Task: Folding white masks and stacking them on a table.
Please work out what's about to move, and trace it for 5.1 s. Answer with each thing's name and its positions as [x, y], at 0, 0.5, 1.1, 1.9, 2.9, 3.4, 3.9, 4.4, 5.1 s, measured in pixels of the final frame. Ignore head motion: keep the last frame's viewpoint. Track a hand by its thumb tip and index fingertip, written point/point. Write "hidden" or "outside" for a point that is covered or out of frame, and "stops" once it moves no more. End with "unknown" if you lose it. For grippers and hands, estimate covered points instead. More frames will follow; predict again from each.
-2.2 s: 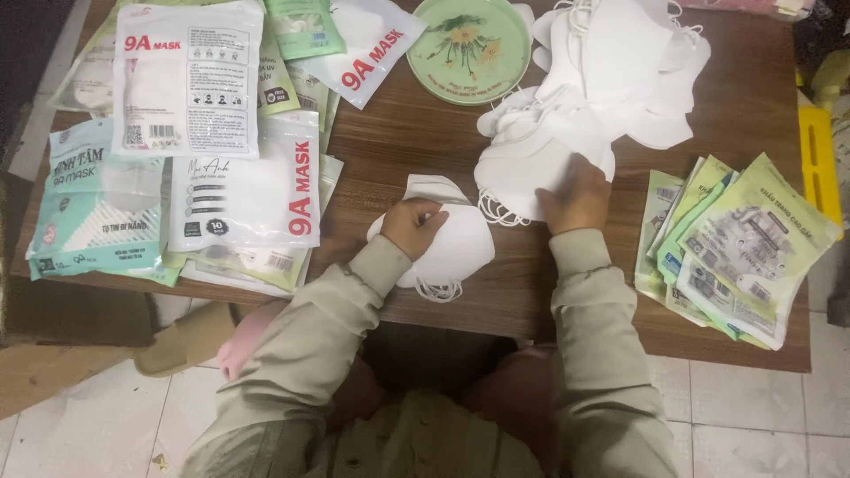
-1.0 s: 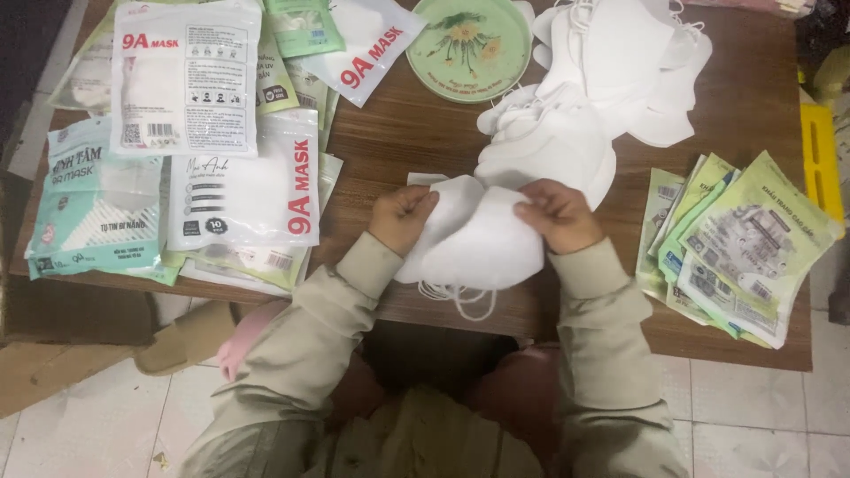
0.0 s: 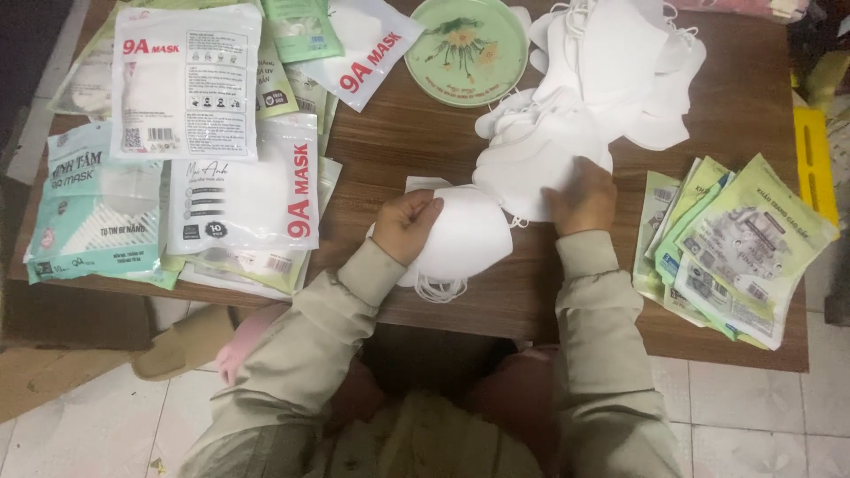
bunch of folded white masks: [461, 236] [458, 232] [451, 228] [448, 252] [457, 241] [460, 249] [458, 259] stops
white folded mask: [523, 178] [523, 178] [550, 188] [454, 259] [457, 242] [460, 250] [458, 260] [453, 256] hidden
white folded mask: hidden hidden hidden [528, 184] [528, 184] [528, 184] [516, 189] [539, 186] [459, 269]
left hand: [440, 198]/[448, 200] [430, 192]/[437, 191] [431, 200]/[432, 197] [437, 222]/[442, 218] [433, 228]/[438, 218] [437, 226]/[444, 219] stops
right hand: [546, 188]/[576, 157] [551, 192]/[572, 167] [597, 170]/[608, 164] [473, 225]/[474, 218] [539, 200]/[579, 158] [543, 197]/[573, 167] [552, 193]/[567, 174] [600, 166]/[609, 167] [488, 226]/[489, 222]

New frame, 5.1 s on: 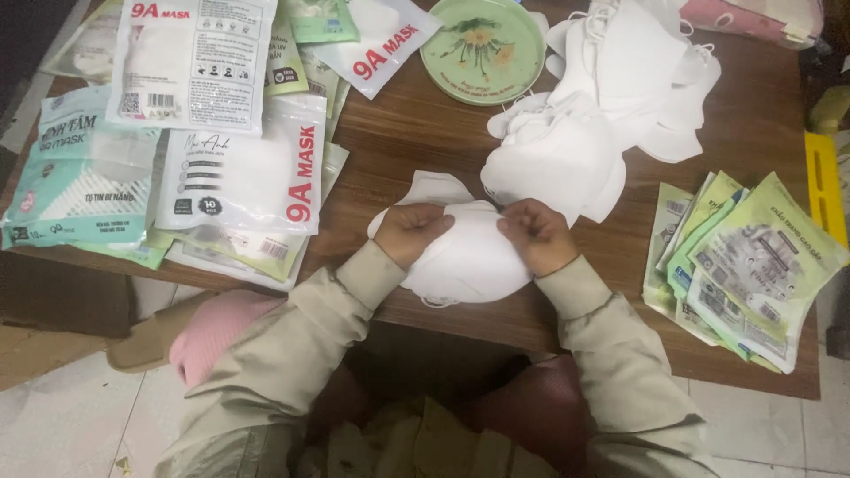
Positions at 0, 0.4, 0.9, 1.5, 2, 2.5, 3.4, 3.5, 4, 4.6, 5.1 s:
bunch of folded white masks: [461, 252] [460, 252] [462, 250] [462, 248] [459, 253] [459, 255] [465, 243] [466, 243] [459, 231] [468, 253] [469, 254]
white folded mask: [535, 174] [535, 174] [534, 182] [547, 178] [467, 263] [459, 262] [465, 250] [466, 250] hidden hidden hidden
white folded mask: hidden hidden hidden hidden [546, 166] [546, 166] [545, 172] [553, 173] [514, 245] [474, 259] [473, 260]
left hand: [450, 215]/[452, 214] [453, 221]/[456, 218] [449, 220]/[452, 218] [447, 214]/[446, 199] [442, 218]/[454, 215] [455, 228]/[455, 228] [459, 214]/[455, 211] [461, 215]/[456, 211] [451, 202]/[454, 200] [460, 214]/[470, 211] [463, 215]/[467, 210]
right hand: [500, 219]/[501, 216] [499, 212]/[500, 209] [551, 195]/[595, 168] [570, 183]/[590, 170] [476, 253]/[483, 231] [512, 202]/[522, 183] [588, 160]/[601, 157] [608, 150]/[620, 148] [541, 201]/[547, 185] [496, 218]/[497, 214] [495, 215]/[497, 211]

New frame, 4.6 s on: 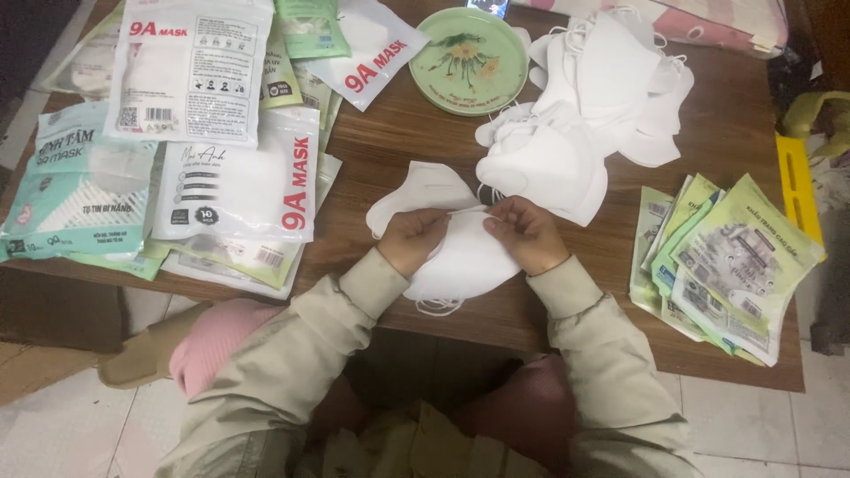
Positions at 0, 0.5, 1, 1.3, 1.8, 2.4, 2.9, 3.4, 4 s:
bunch of folded white masks: [458, 255] [460, 256] [456, 258] [439, 217] [405, 189] [384, 170] [388, 174] [406, 196] [441, 236]
small stack of white masks: [428, 190] [428, 190] [428, 190] [428, 190] [446, 256] [419, 255] [436, 265] [535, 208] [539, 211]
white folded mask: [464, 259] [463, 260] [456, 260] [438, 217] [404, 189] [382, 170] [386, 175] [406, 196] [442, 236]
left hand: [449, 217]/[459, 214] [453, 218]/[457, 214] [455, 223]/[453, 221] [424, 187]/[424, 195] [367, 170]/[373, 167] [334, 151]/[346, 146] [339, 159]/[348, 155] [375, 169]/[385, 167] [427, 210]/[435, 206]
right hand: [484, 220]/[486, 217] [483, 218]/[485, 214] [473, 228]/[474, 220] [500, 204]/[498, 198] [470, 231]/[483, 208] [410, 211]/[447, 162] [417, 222]/[435, 208] [538, 174]/[596, 139] [553, 224]/[583, 197]

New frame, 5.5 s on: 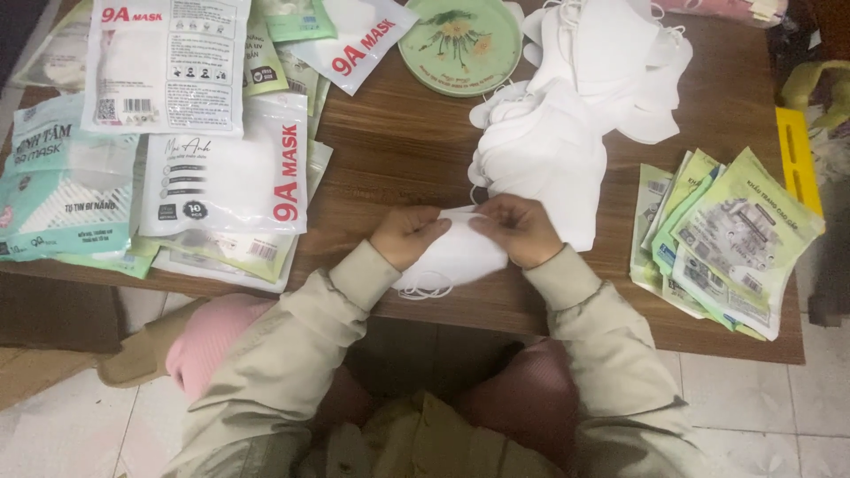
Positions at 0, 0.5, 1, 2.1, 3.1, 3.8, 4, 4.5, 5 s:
bunch of folded white masks: [445, 250] [448, 233] [446, 230] [450, 252] [449, 234] [444, 230] [440, 225] [448, 245] [453, 245]
white folded mask: [454, 252] [448, 233] [446, 230] hidden hidden hidden hidden hidden hidden
white folded mask: hidden [537, 214] [540, 212] [456, 256] [449, 234] [444, 230] [440, 225] hidden hidden
white folded mask: hidden hidden hidden [553, 207] [539, 207] [550, 208] [554, 217] [467, 252] [454, 245]
left hand: [448, 218]/[452, 220] [439, 208]/[442, 210] [441, 209]/[440, 205] [454, 220]/[455, 221] [440, 211]/[444, 207] [435, 206]/[435, 202] [426, 201]/[426, 197] [446, 216]/[448, 214] [447, 217]/[448, 215]
right hand: [473, 221]/[475, 213] [563, 201]/[578, 178] [564, 189]/[573, 179] [467, 225]/[470, 215] [565, 201]/[583, 174] [567, 190]/[592, 171] [573, 193]/[587, 183] [480, 227]/[486, 218] [494, 206]/[492, 198]

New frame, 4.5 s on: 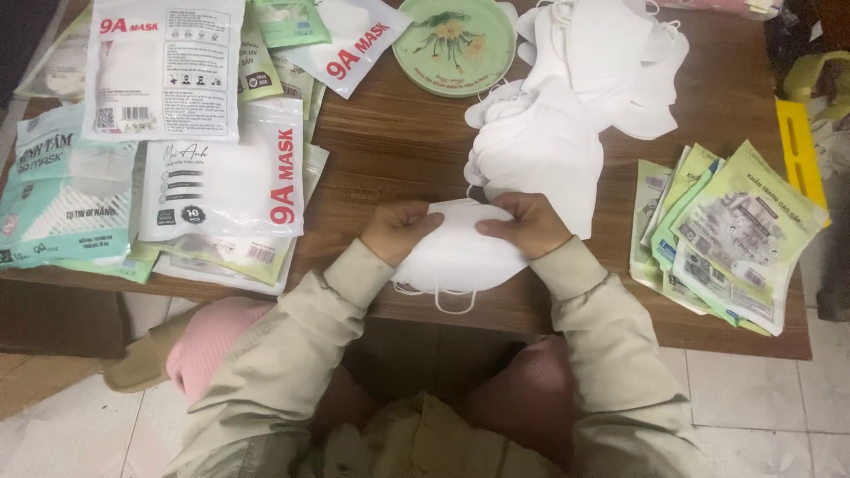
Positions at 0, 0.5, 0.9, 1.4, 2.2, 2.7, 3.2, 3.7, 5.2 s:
bunch of folded white masks: [445, 244] [451, 245] [451, 240] [450, 241] [435, 227] [449, 249] [448, 243] [451, 243] [438, 219]
white folded mask: [464, 251] [451, 245] [451, 240] [450, 241] [435, 227] hidden hidden hidden hidden
white folded mask: hidden [544, 194] [544, 194] [537, 200] [535, 220] [458, 252] [448, 242] [452, 246] [439, 220]
white folded mask: hidden hidden hidden hidden hidden [547, 180] [547, 180] [547, 180] [542, 204]
left hand: [442, 216]/[445, 213] [444, 217]/[445, 215] [440, 216]/[441, 212] [441, 217]/[442, 212] [426, 198]/[426, 193] [449, 219]/[445, 214] [443, 217]/[445, 209] [439, 225]/[452, 215] [427, 202]/[433, 201]
right hand: [477, 226]/[483, 217] [490, 204]/[488, 197] [562, 194]/[582, 168] [559, 195]/[573, 171] [554, 195]/[561, 179] [467, 225]/[472, 216] [459, 224]/[484, 178] [455, 224]/[464, 207] [557, 196]/[568, 166]

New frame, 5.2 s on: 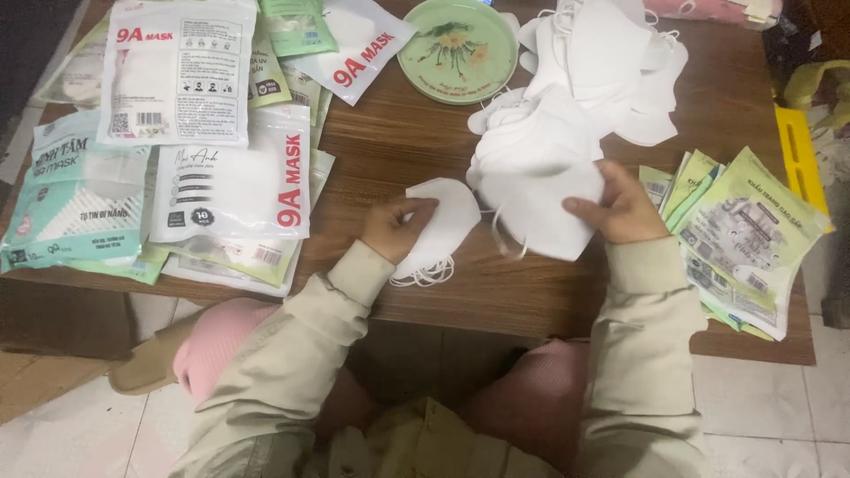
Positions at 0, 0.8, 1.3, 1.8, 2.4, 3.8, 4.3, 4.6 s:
bunch of folded white masks: [440, 223] [453, 261] [454, 238] [452, 237] [450, 236] [455, 241] stops
white folded mask: [542, 208] [459, 270] [454, 241] [452, 240] [450, 238] hidden hidden hidden
white folded mask: hidden [540, 185] [540, 185] [532, 192] [530, 203] [456, 243] stops
left hand: [429, 207]/[435, 206] [462, 244]/[455, 233] [440, 221]/[443, 219] [437, 218]/[442, 221] stops
right hand: [556, 201]/[567, 172] [462, 248]/[466, 233] [556, 181]/[571, 158] [567, 188]/[586, 167] [562, 188]/[565, 179] [542, 187]/[558, 167] [549, 193]/[580, 166] [548, 194]/[561, 179]

